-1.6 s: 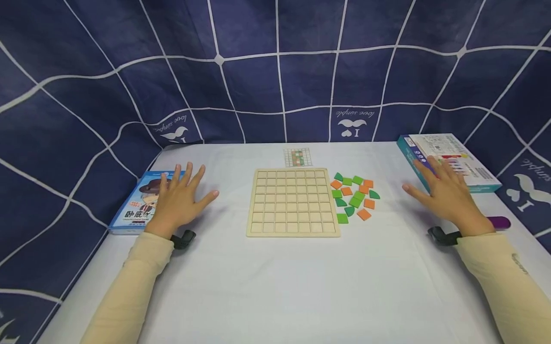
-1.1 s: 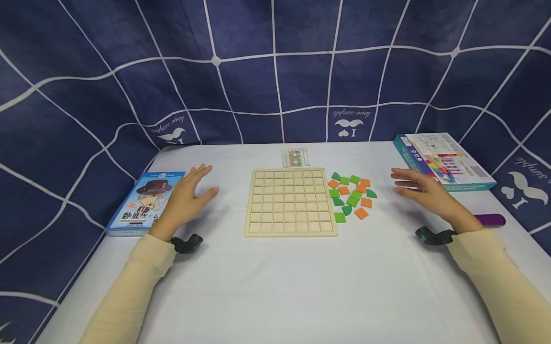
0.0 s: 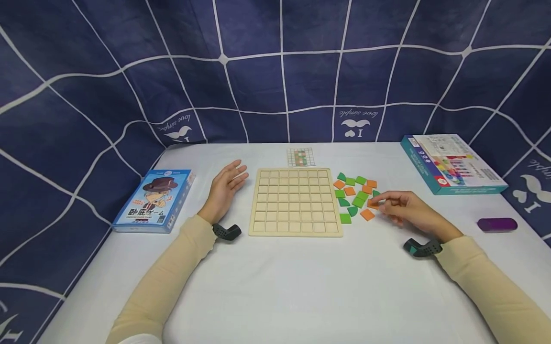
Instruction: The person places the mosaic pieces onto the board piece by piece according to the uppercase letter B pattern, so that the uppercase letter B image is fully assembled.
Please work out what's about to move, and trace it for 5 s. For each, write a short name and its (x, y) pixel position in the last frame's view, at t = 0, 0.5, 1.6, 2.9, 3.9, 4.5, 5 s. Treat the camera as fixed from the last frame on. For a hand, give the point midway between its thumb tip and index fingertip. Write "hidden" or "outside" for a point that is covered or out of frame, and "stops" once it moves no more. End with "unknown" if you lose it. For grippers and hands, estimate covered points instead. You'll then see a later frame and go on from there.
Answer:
orange square tile: (368, 215) (368, 215) (367, 214) (340, 191) (305, 176) (288, 171) (284, 174)
left hand: (232, 164) (233, 168) (248, 182) (254, 191) (253, 191) unknown
right hand: (376, 206) (374, 214) (372, 216) (344, 193) (307, 176) (289, 171) (283, 174)

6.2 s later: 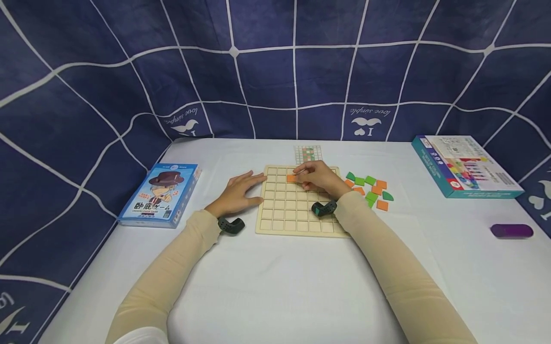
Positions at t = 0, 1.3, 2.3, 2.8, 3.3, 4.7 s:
light green square tile: (370, 181) (370, 181) (370, 181) (371, 180) (371, 175) (365, 166)
right hand: (291, 176) (368, 157) (374, 173) (369, 178) (372, 175) (367, 168)

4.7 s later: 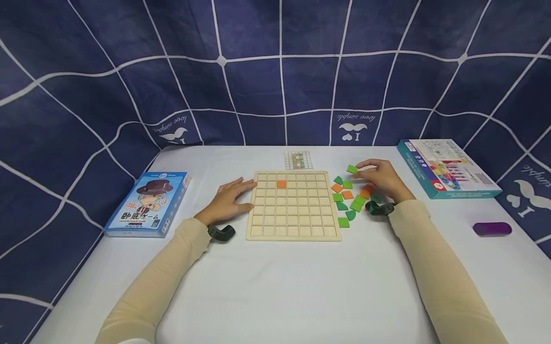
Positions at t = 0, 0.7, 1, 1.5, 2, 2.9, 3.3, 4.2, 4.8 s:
light green square tile: (352, 169) (326, 170) (315, 170) (298, 171) (293, 174) (292, 184) stops
right hand: (355, 172) (329, 172) (317, 172) (299, 172) (293, 176) (292, 184) (292, 183) (326, 164) (341, 173)

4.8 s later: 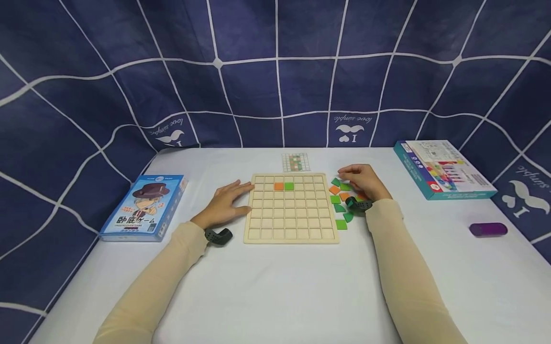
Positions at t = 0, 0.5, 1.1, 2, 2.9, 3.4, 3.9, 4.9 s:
dark green quarter-circle tile: (336, 182) (335, 181) (334, 180) (322, 171) (300, 177) (298, 182) stops
right hand: (338, 174) (334, 181) (335, 181) (323, 170) (301, 175) (298, 180) stops

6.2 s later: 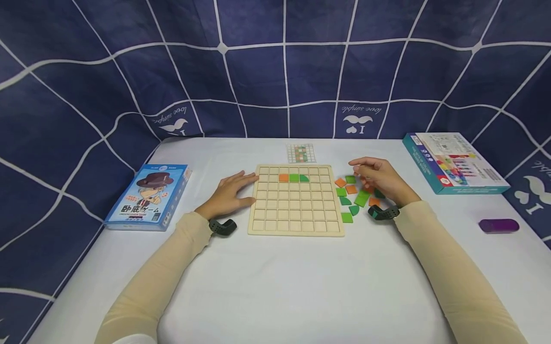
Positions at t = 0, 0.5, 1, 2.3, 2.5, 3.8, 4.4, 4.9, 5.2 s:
light green square tile: (350, 179) (350, 179) (351, 179) (348, 170) (346, 169) (296, 175) (285, 175) (284, 183) (284, 186)
right hand: (350, 166) (352, 171) (355, 178) (352, 172) (349, 172) (298, 177) (286, 177) (285, 182) (284, 186)

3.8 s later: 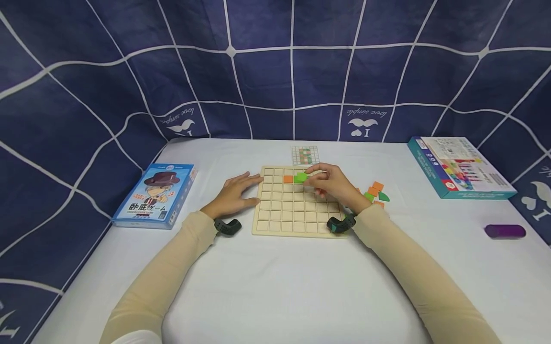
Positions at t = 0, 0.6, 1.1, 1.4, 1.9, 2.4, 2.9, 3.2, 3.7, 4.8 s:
light green square tile: (301, 177) (290, 177) (289, 184) stops
right hand: (303, 178) (291, 178) (290, 184) (289, 187) (289, 187) (289, 184) (311, 169) (331, 164) (348, 168) (347, 184)

